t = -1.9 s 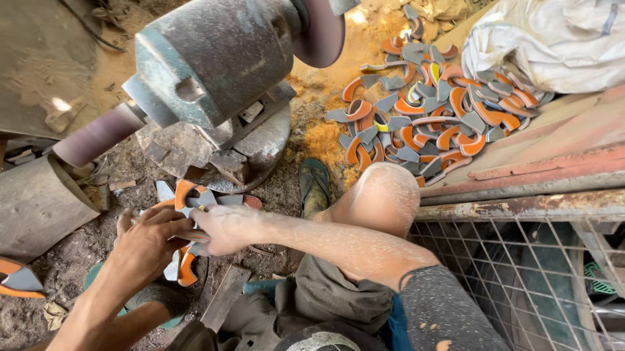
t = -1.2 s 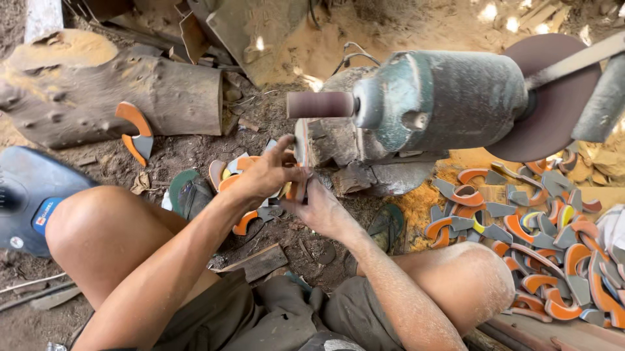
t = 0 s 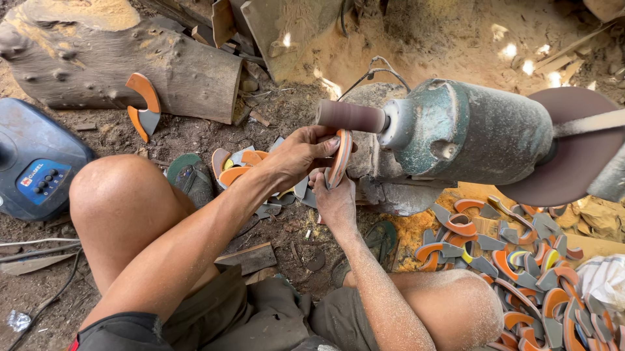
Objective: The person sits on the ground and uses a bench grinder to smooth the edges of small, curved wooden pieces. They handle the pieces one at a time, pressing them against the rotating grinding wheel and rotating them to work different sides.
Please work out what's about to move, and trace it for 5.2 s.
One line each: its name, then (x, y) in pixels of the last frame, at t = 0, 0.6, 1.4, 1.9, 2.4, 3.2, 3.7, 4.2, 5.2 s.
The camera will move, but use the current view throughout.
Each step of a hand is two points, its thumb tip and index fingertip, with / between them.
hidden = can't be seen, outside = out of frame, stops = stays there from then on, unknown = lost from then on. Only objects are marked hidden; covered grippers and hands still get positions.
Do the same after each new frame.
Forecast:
curved orange and gray wooden piece: (340, 159) (339, 159) (346, 129) (350, 106) (344, 149) (341, 164) (339, 161) (341, 130) (336, 163)
left hand: (338, 141)/(349, 136) (337, 139)/(348, 136) (337, 102)/(344, 102) (339, 82)/(347, 85) (337, 127)/(343, 122) (347, 146)/(352, 133) (342, 133)/(344, 136) (336, 85)/(341, 90) (339, 134)/(346, 128)
right hand: (318, 174)/(314, 177) (318, 175)/(315, 178) (338, 165)/(336, 174) (341, 150)/(338, 152) (330, 174)/(332, 178) (307, 176)/(312, 165) (306, 179)/(303, 175) (324, 149)/(320, 150) (301, 178)/(299, 174)

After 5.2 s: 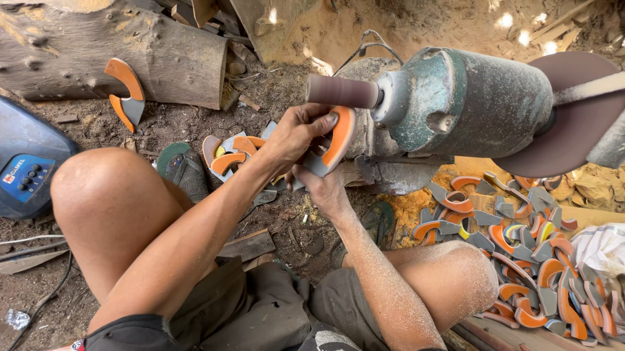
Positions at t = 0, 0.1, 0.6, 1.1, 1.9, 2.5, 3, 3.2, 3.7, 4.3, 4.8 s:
curved orange and gray wooden piece: (332, 151) (337, 153) (332, 153) (339, 126) (335, 139) (342, 154) (356, 155) (356, 155) (355, 149) (351, 97) (355, 148)
left hand: (334, 121)/(341, 114) (336, 127)/(341, 118) (335, 119)/(340, 123) (333, 90)/(336, 97) (334, 102)/(338, 110) (334, 128)/(348, 109) (338, 130)/(354, 114) (339, 132)/(355, 115) (339, 112)/(351, 104) (341, 59)/(348, 55) (338, 108)/(351, 104)
right hand: (297, 168)/(294, 164) (294, 169)/(292, 162) (288, 169)/(284, 159) (313, 148)/(312, 146) (305, 156)/(301, 156) (352, 170)/(339, 164) (370, 161)/(368, 166) (371, 162)/(369, 165) (368, 145)/(359, 159) (359, 116)/(351, 123) (368, 146)/(359, 156)

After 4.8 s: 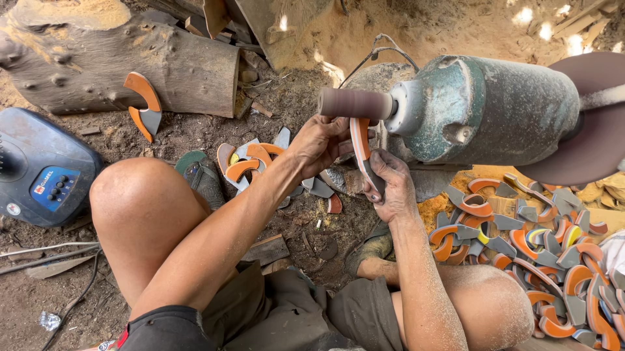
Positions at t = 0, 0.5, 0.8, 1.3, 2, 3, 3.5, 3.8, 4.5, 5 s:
curved orange and gray wooden piece: (363, 154) (359, 168) (357, 165) (356, 133) (352, 145) (352, 158) (347, 158) (346, 158) (341, 182) (341, 131)
left hand: (345, 115)/(358, 109) (344, 143)/(363, 126) (347, 140)/(362, 123) (347, 92)/(346, 86) (347, 114)/(351, 103) (345, 128)/(353, 114) (341, 119)/(348, 121) (342, 116)/(351, 117) (335, 154)/(341, 142) (332, 129)/(340, 123)
right hand: (377, 153)/(367, 162) (375, 174)/(364, 173) (370, 172)/(355, 169) (359, 142)/(351, 147) (358, 154)/(348, 166) (362, 143)/(346, 159) (354, 130)/(345, 142) (356, 128)/(344, 139) (325, 215)/(333, 233) (332, 162)/(340, 172)

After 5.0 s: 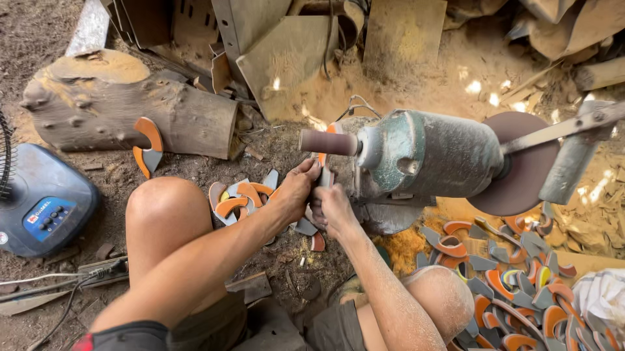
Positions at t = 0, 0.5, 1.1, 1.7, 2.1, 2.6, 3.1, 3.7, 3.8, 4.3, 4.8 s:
curved orange and gray wooden piece: (324, 166) (344, 127) (344, 133) (338, 155) (339, 154) (299, 173) (336, 193) (378, 216) (389, 220) (380, 190) (365, 190)
left hand: (317, 164)/(324, 159) (333, 140)/(338, 138) (332, 149)/(337, 148) (330, 150)/(334, 145) (332, 150)/(332, 150) (298, 191)/(301, 185) (259, 181)/(256, 176) (363, 210)/(368, 206) (378, 212)/(384, 206) (372, 179)/(374, 176) (354, 179)/(363, 177)
right hand: (316, 192)/(323, 200) (327, 169)/(327, 173) (326, 176)/(327, 186) (330, 177)/(341, 174) (331, 174)/(343, 172) (304, 204)/(305, 188) (296, 209)/(294, 201) (380, 232)/(382, 225) (385, 240)/(391, 232) (369, 206)/(380, 207) (365, 205)/(371, 207)

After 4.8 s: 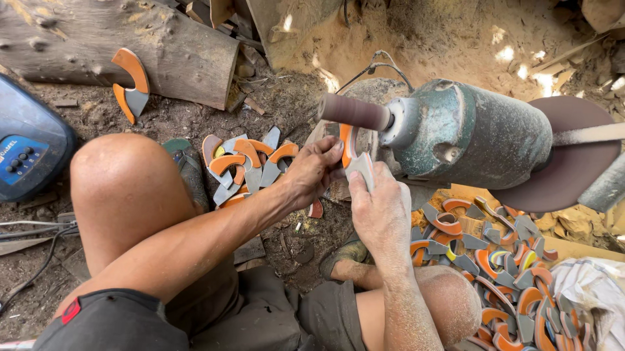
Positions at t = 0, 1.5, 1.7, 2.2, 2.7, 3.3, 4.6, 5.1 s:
curved orange and gray wooden piece: (353, 159) (346, 153) (341, 164) (333, 132) (341, 106) (346, 137) (338, 137) (340, 165)
left hand: (340, 144)/(350, 142) (325, 138)/(328, 136) (320, 153)/(319, 152) (318, 84)/(332, 91) (326, 53)/(340, 49) (336, 81)/(356, 96) (326, 80)/(346, 93) (334, 121)/(343, 126)
right hand: (352, 179)/(358, 180) (362, 164)/(355, 166) (361, 174)/(356, 177) (351, 147)/(332, 144) (354, 126)/(340, 127) (352, 153)/(337, 151) (343, 153)/(332, 149) (347, 160)/(330, 169)

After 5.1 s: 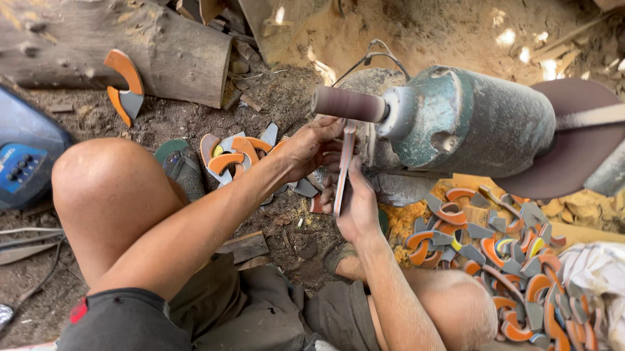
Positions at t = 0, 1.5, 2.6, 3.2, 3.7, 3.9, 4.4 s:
curved orange and gray wooden piece: (345, 166) (353, 106) (353, 108) (350, 90) (350, 90) (352, 93) (337, 149)
left hand: (341, 121)/(351, 126) (334, 113)/(343, 112) (338, 110)/(344, 105) (345, 113)/(348, 102) (347, 110)/(348, 98) (344, 115)/(350, 113) (313, 143)/(328, 136)
right hand: (352, 161)/(334, 170) (329, 139)/(335, 147) (325, 132)/(330, 141) (343, 137)/(351, 130) (344, 136)/(350, 138) (343, 144)/(345, 135) (351, 157)/(342, 148)

